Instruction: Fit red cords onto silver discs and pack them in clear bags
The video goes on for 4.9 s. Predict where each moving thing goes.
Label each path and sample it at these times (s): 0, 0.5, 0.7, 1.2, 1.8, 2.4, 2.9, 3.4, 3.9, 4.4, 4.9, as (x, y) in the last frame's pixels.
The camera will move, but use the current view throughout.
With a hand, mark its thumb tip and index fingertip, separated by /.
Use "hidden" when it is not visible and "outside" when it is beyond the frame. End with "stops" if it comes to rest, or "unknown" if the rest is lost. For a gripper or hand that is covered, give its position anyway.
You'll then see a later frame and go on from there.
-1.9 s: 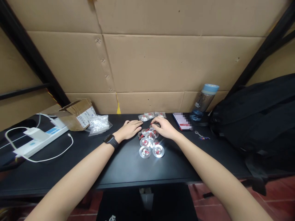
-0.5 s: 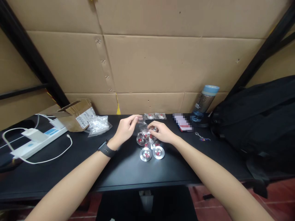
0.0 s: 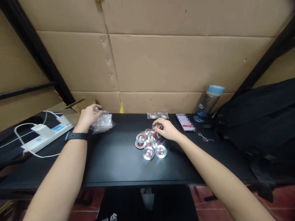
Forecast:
clear plastic bag: (101, 120) (102, 124) (103, 124) (108, 122) (103, 118) (103, 118) (103, 118) hidden hidden hidden hidden
clear plastic bag: (152, 115) (152, 115) (152, 115) (148, 116) (151, 118) (152, 125) (146, 117) (107, 119) (112, 118) (109, 119) (109, 119)
clear plastic bag: (163, 115) (163, 115) hidden hidden hidden hidden hidden (160, 115) (162, 119) (154, 120) (153, 120)
silver disc: (153, 115) (153, 115) (153, 115) (153, 116) (154, 116) (155, 127) hidden hidden hidden hidden hidden
silver disc: (164, 115) hidden hidden hidden hidden hidden hidden hidden hidden (155, 119) (157, 121)
left hand: (102, 111)/(101, 109) (101, 115)/(108, 108) (105, 118)/(110, 110) (111, 124)/(113, 116) (123, 116)/(125, 108) (148, 132)/(150, 126) (141, 118)/(142, 116) (107, 118)/(99, 108) (113, 120)/(107, 106) (149, 128)/(151, 124) (146, 125)/(142, 119)
right hand: (156, 128)/(153, 126) (159, 122)/(155, 120) (157, 120)/(153, 115) (152, 116)/(150, 115) (157, 112)/(155, 113) (155, 120)/(152, 119) (154, 118)/(155, 109) (163, 119)/(161, 113) (166, 115)/(164, 114) (157, 116)/(155, 117) (159, 115)/(157, 116)

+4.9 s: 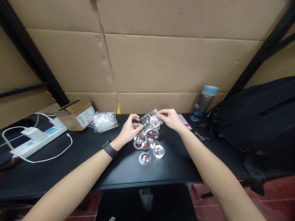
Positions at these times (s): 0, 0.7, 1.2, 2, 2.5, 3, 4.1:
clear plastic bag: (151, 120) (145, 118) (155, 112) (146, 125) (128, 115) (107, 120) (106, 121)
silver disc: (154, 121) (147, 122) (146, 127) (144, 129) (142, 130) (142, 130) hidden
left hand: (144, 125)/(140, 119) (144, 124)/(144, 122) (145, 128)/(144, 129) (141, 123)/(137, 111) (124, 114)/(119, 107) (106, 123)/(100, 123) (133, 128)/(134, 129)
right hand: (156, 115)/(155, 116) (149, 119)/(149, 118) (163, 108)/(163, 108) (150, 122)/(148, 115) (152, 120)/(150, 115) (157, 120)/(154, 116) (142, 143)/(140, 141)

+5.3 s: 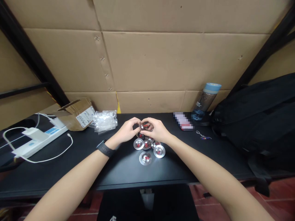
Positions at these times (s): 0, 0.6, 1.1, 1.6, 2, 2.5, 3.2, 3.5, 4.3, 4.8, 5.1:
silver disc: (146, 126) (162, 117) (162, 117) (162, 117) (162, 117) (162, 117) (162, 117) (162, 117) hidden hidden hidden
silver disc: hidden hidden hidden (143, 128) (145, 122) (146, 124) (146, 122) (147, 121) (161, 117) stops
red cord: (144, 127) (134, 125) hidden hidden hidden hidden hidden hidden hidden hidden hidden
red cord: hidden hidden hidden hidden (147, 122) (147, 124) (147, 122) (140, 120) hidden hidden hidden
left hand: (143, 127)/(143, 127) (131, 126)/(131, 128) (143, 129)/(144, 129) (144, 125)/(144, 125) (141, 122)/(141, 121) (141, 125)/(141, 125) (141, 124)/(142, 123) (139, 121)/(139, 122) (141, 128)/(143, 127) (143, 131)/(145, 131) (141, 127)/(141, 127)
right hand: (142, 133)/(141, 124) (160, 119)/(161, 117) (163, 117)/(162, 114) (143, 133)/(143, 124) (145, 128)/(145, 116) (145, 130)/(143, 118) (145, 129)/(144, 119) (146, 127)/(144, 119) (161, 120)/(160, 117) (162, 120)/(160, 116) (154, 120)/(153, 115)

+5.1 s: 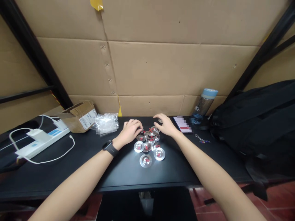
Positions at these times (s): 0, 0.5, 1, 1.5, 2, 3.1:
silver disc: hidden (146, 125) (162, 120) hidden hidden hidden
silver disc: hidden hidden (155, 129) (154, 129) (152, 128) (151, 123)
red cord: hidden (144, 125) (136, 128) hidden hidden hidden
left hand: (141, 129)/(142, 130) (141, 124)/(141, 126) (136, 128)/(135, 128) (137, 129)/(138, 129) (137, 131)/(139, 127) (139, 129)/(140, 130)
right hand: (155, 123)/(153, 119) (143, 131)/(144, 123) (161, 123)/(162, 120) (153, 128)/(151, 125) (151, 127)/(151, 128) (149, 129)/(148, 121)

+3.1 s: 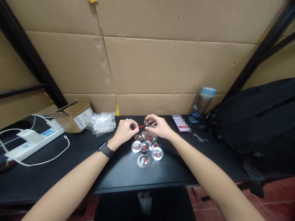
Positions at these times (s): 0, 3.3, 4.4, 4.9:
silver disc: hidden hidden (144, 130) (160, 118)
red cord: hidden hidden (147, 130) (136, 127)
left hand: (137, 128)/(137, 129) (157, 170)/(142, 125) (147, 132)/(147, 132) (135, 127)/(134, 128)
right hand: (147, 128)/(146, 120) (156, 122)/(153, 120) (147, 129)/(147, 127) (162, 115)/(162, 115)

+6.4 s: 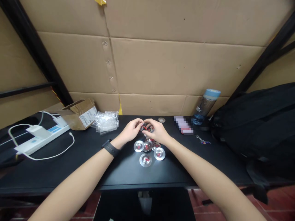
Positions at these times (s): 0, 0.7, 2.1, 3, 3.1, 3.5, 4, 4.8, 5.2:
silver disc: (145, 128) (146, 124) (161, 120) hidden hidden hidden hidden hidden hidden
silver disc: hidden hidden (149, 136) (149, 124) (148, 124) (148, 124) (162, 119) stops
silver disc: (139, 146) (139, 146) (139, 146) (139, 146) (139, 146) (139, 146) (139, 146) (129, 154) (130, 151)
red cord: hidden hidden hidden (151, 125) (150, 125) (147, 125) (139, 129) hidden hidden
left hand: (143, 124)/(144, 125) (141, 122)/(144, 123) (142, 132)/(151, 134) (145, 126)/(143, 123) (145, 125)/(142, 122) (145, 126)/(146, 126) (138, 128)/(136, 130) (137, 153)/(134, 150) (131, 152)/(128, 151)
right hand: (143, 132)/(143, 122) (146, 128)/(144, 119) (161, 123)/(160, 119) (147, 132)/(148, 118) (145, 132)/(147, 119) (144, 132)/(146, 119) (160, 120)/(161, 117) (159, 122)/(160, 116) (159, 122)/(159, 117)

